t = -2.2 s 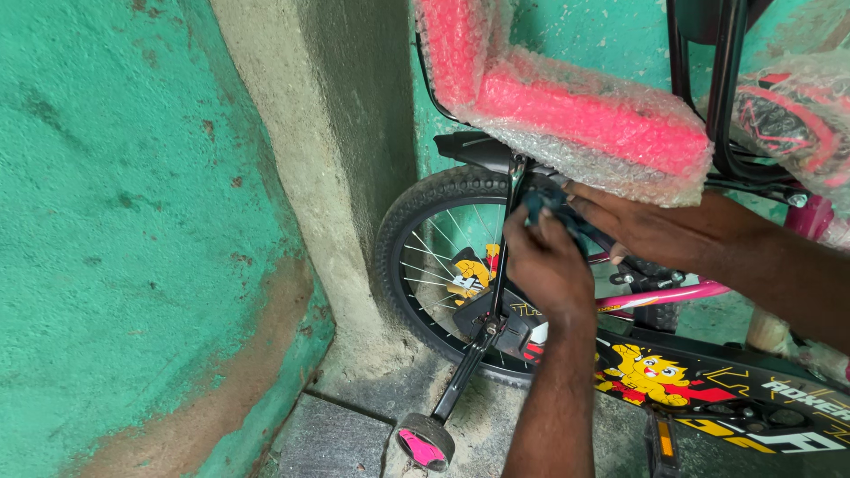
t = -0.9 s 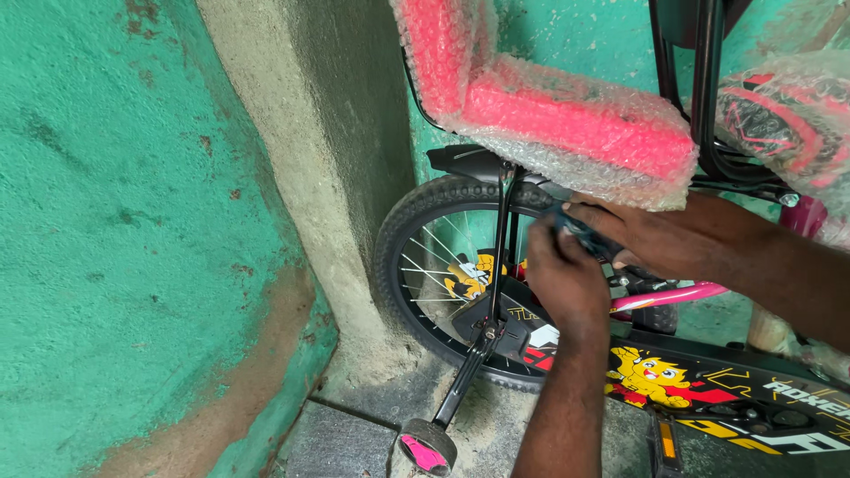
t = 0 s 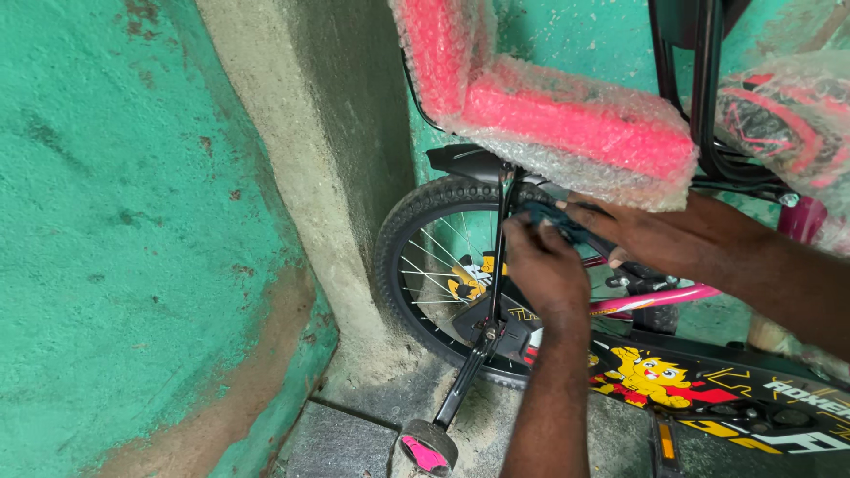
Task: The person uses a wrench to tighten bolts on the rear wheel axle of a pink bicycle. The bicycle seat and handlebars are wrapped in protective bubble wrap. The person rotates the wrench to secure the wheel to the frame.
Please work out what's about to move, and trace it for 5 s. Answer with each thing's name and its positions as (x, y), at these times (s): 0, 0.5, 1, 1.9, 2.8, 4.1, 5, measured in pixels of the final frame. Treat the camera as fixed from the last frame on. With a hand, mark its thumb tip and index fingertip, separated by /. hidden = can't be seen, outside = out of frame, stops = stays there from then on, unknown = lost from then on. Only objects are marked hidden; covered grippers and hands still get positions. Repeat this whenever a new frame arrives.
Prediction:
dark blue cloth: (547, 218) (566, 234) (565, 242) (552, 245) (585, 231) (563, 218) (613, 218)
left hand: (546, 225)/(536, 220) (563, 242)/(553, 231) (579, 268)/(563, 253) (557, 248)/(548, 240) (589, 231)/(581, 218) (546, 222)/(537, 216) (616, 238)/(621, 214)
right hand: (618, 245)/(557, 198) (628, 240)/(562, 202) (624, 226)/(558, 200) (533, 217)/(529, 210) (610, 237)/(580, 208) (624, 251)/(618, 223) (630, 243)/(620, 191)

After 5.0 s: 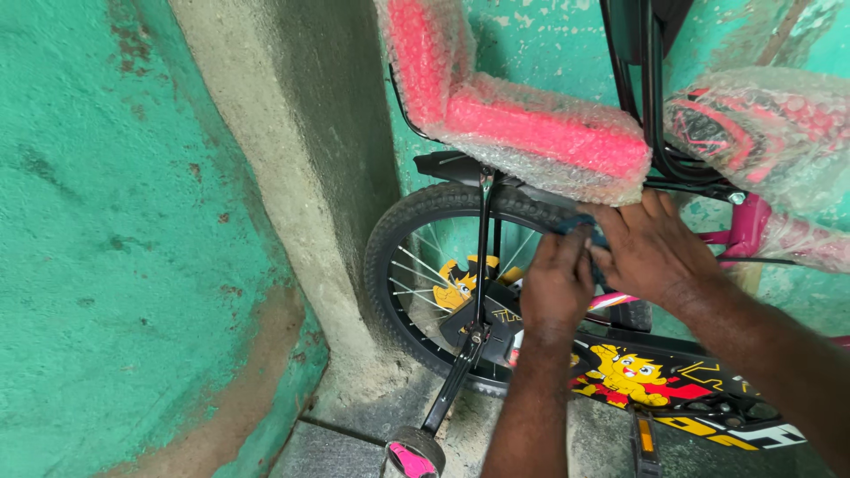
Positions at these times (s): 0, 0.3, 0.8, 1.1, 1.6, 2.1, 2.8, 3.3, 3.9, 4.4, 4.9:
dark blue cloth: (580, 230) (538, 232) (551, 233) (573, 236) (566, 223) (569, 252) (549, 230) (553, 239) (554, 238) (557, 247) (567, 248)
left hand: (585, 248)/(588, 226) (514, 215)/(508, 205) (535, 235)/(527, 223) (558, 243)/(553, 230) (575, 241)/(557, 208) (563, 260)/(559, 245) (552, 237)/(532, 230) (551, 243)/(537, 234) (552, 238)/(533, 238) (553, 250)/(538, 244) (563, 246)/(548, 243)
right hand: (599, 253)/(586, 204) (580, 249)/(581, 213) (586, 251)/(581, 209) (588, 251)/(581, 209) (587, 252)/(581, 211) (590, 255)/(584, 212) (591, 265)/(593, 234) (601, 267)/(584, 237) (592, 270)/(580, 233) (591, 270)/(590, 234) (592, 269)/(593, 239)

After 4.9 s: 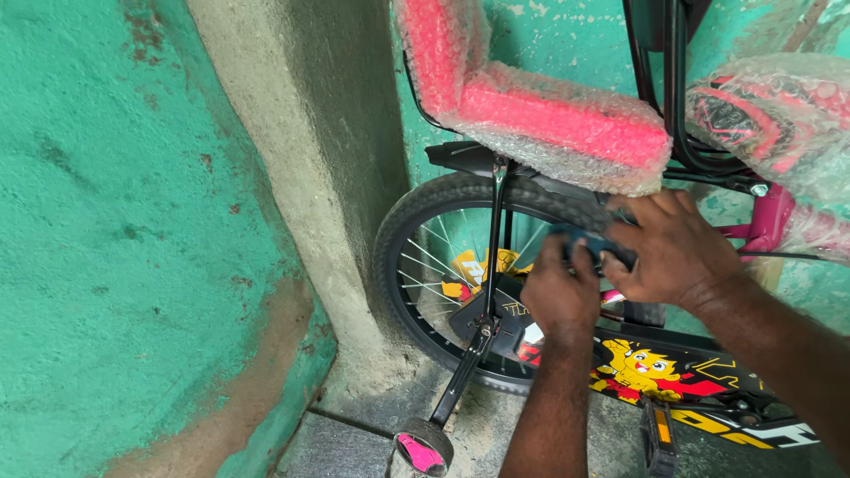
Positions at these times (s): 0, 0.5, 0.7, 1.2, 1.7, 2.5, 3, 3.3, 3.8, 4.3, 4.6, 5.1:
dark blue cloth: (583, 243) (552, 234) (556, 219) (544, 225) (579, 255) (550, 232) (577, 237) (538, 218) (563, 207) (563, 210) (581, 220) (588, 228)
left hand: (579, 240)/(564, 237) (546, 230)/(528, 230) (548, 219)/(527, 219) (546, 224)/(537, 224) (583, 271)/(577, 252) (546, 236)/(536, 235) (565, 234)/(562, 232) (529, 227)/(514, 222) (543, 208)/(534, 203) (564, 226)/(551, 215) (581, 241)/(555, 218) (578, 231)/(563, 211)
right hand: (609, 264)/(611, 234) (607, 258)/(613, 232) (608, 261)/(612, 233) (617, 245)/(589, 221) (611, 244)/(604, 228) (612, 249)/(584, 220) (609, 250)/(583, 218) (613, 247)/(605, 226) (617, 246)/(595, 220) (609, 248)/(598, 208) (614, 252)/(600, 208) (615, 256)/(588, 209)

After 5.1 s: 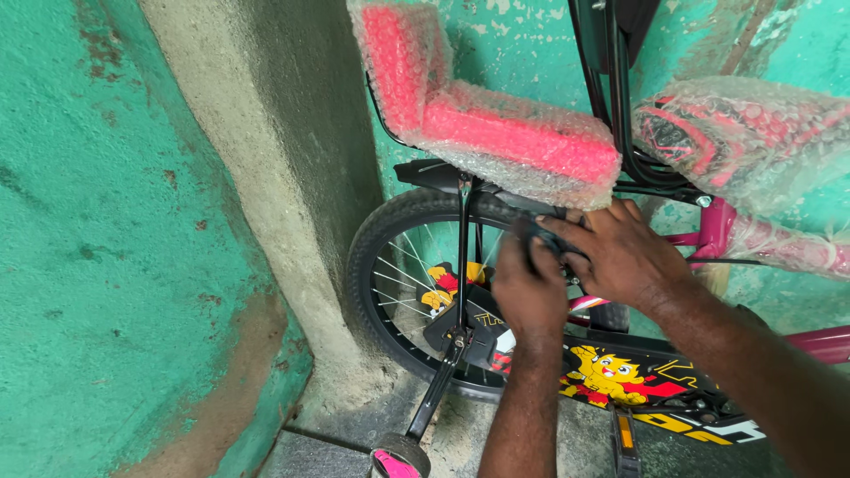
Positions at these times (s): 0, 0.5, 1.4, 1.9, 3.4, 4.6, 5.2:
dark blue cloth: (546, 238) (505, 217) (517, 219) (553, 227) (504, 211) (527, 224) (491, 214)
left hand: (536, 241)/(522, 222) (501, 234)/(493, 226) (519, 234)/(506, 222) (550, 243)/(547, 227) (504, 229)/(495, 214) (546, 265)/(537, 218) (508, 249)/(490, 212)
right hand: (574, 264)/(546, 220) (568, 265)/(547, 222) (569, 264)/(560, 231) (571, 257)/(565, 230) (565, 261)/(543, 228) (566, 260)/(549, 226) (566, 262)/(553, 228)

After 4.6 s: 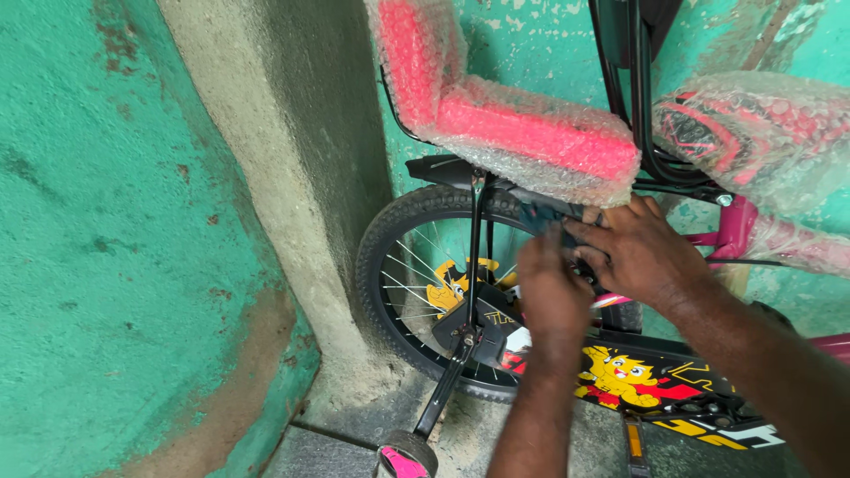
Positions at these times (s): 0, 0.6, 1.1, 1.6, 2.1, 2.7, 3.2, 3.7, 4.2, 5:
dark blue cloth: (545, 220) (507, 210) (585, 242) (549, 221) (555, 227) (561, 246) (545, 227) (530, 223) (510, 215) (557, 242)
left hand: (563, 263)/(555, 215) (524, 245)/(507, 208) (580, 247)/(569, 230) (569, 249)/(549, 221) (559, 249)/(552, 224) (565, 261)/(561, 238) (559, 253)/(552, 226) (533, 236)/(519, 215) (528, 240)/(513, 212) (571, 288)/(569, 240)
right hand: (583, 258)/(566, 223) (583, 260)/(570, 225) (599, 265)/(571, 215) (584, 256)/(577, 227) (593, 267)/(580, 229) (590, 264)/(566, 223) (586, 260)/(568, 224) (584, 258)/(563, 222) (586, 256)/(564, 222) (591, 264)/(561, 220)

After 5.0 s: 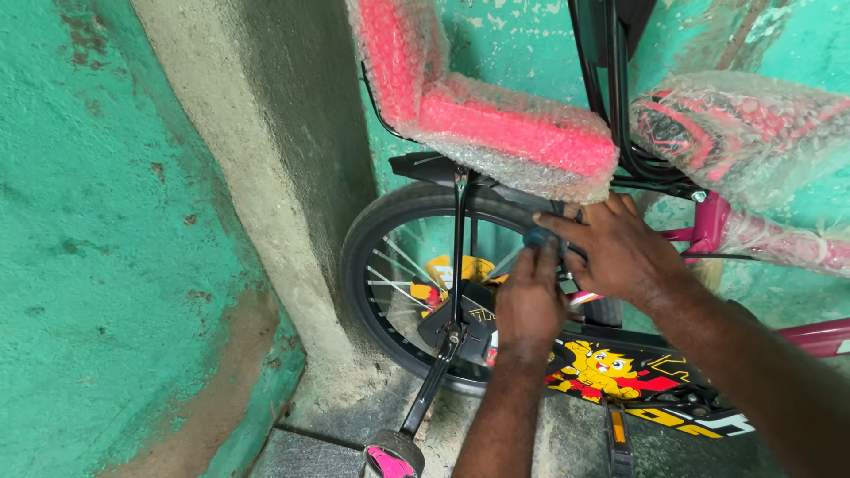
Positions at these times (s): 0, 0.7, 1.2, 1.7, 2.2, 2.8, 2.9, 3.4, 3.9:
dark blue cloth: (538, 239) (486, 212) (461, 197) (501, 204) (529, 217) (519, 203) (491, 194) (545, 220) (525, 219)
left hand: (552, 284)/(550, 236) (511, 249)/(483, 214) (469, 223)/(444, 202) (502, 225)/(485, 212) (523, 231)/(505, 209) (516, 236)/(498, 201) (500, 224)/(476, 195) (549, 261)/(528, 216) (522, 269)/(507, 216)
right hand: (572, 260)/(541, 217) (561, 254)/(539, 217) (558, 255)/(536, 218) (563, 257)/(538, 219) (563, 256)/(553, 221) (566, 248)/(545, 221) (565, 252)/(546, 225) (573, 251)/(562, 230) (569, 249)/(551, 225)

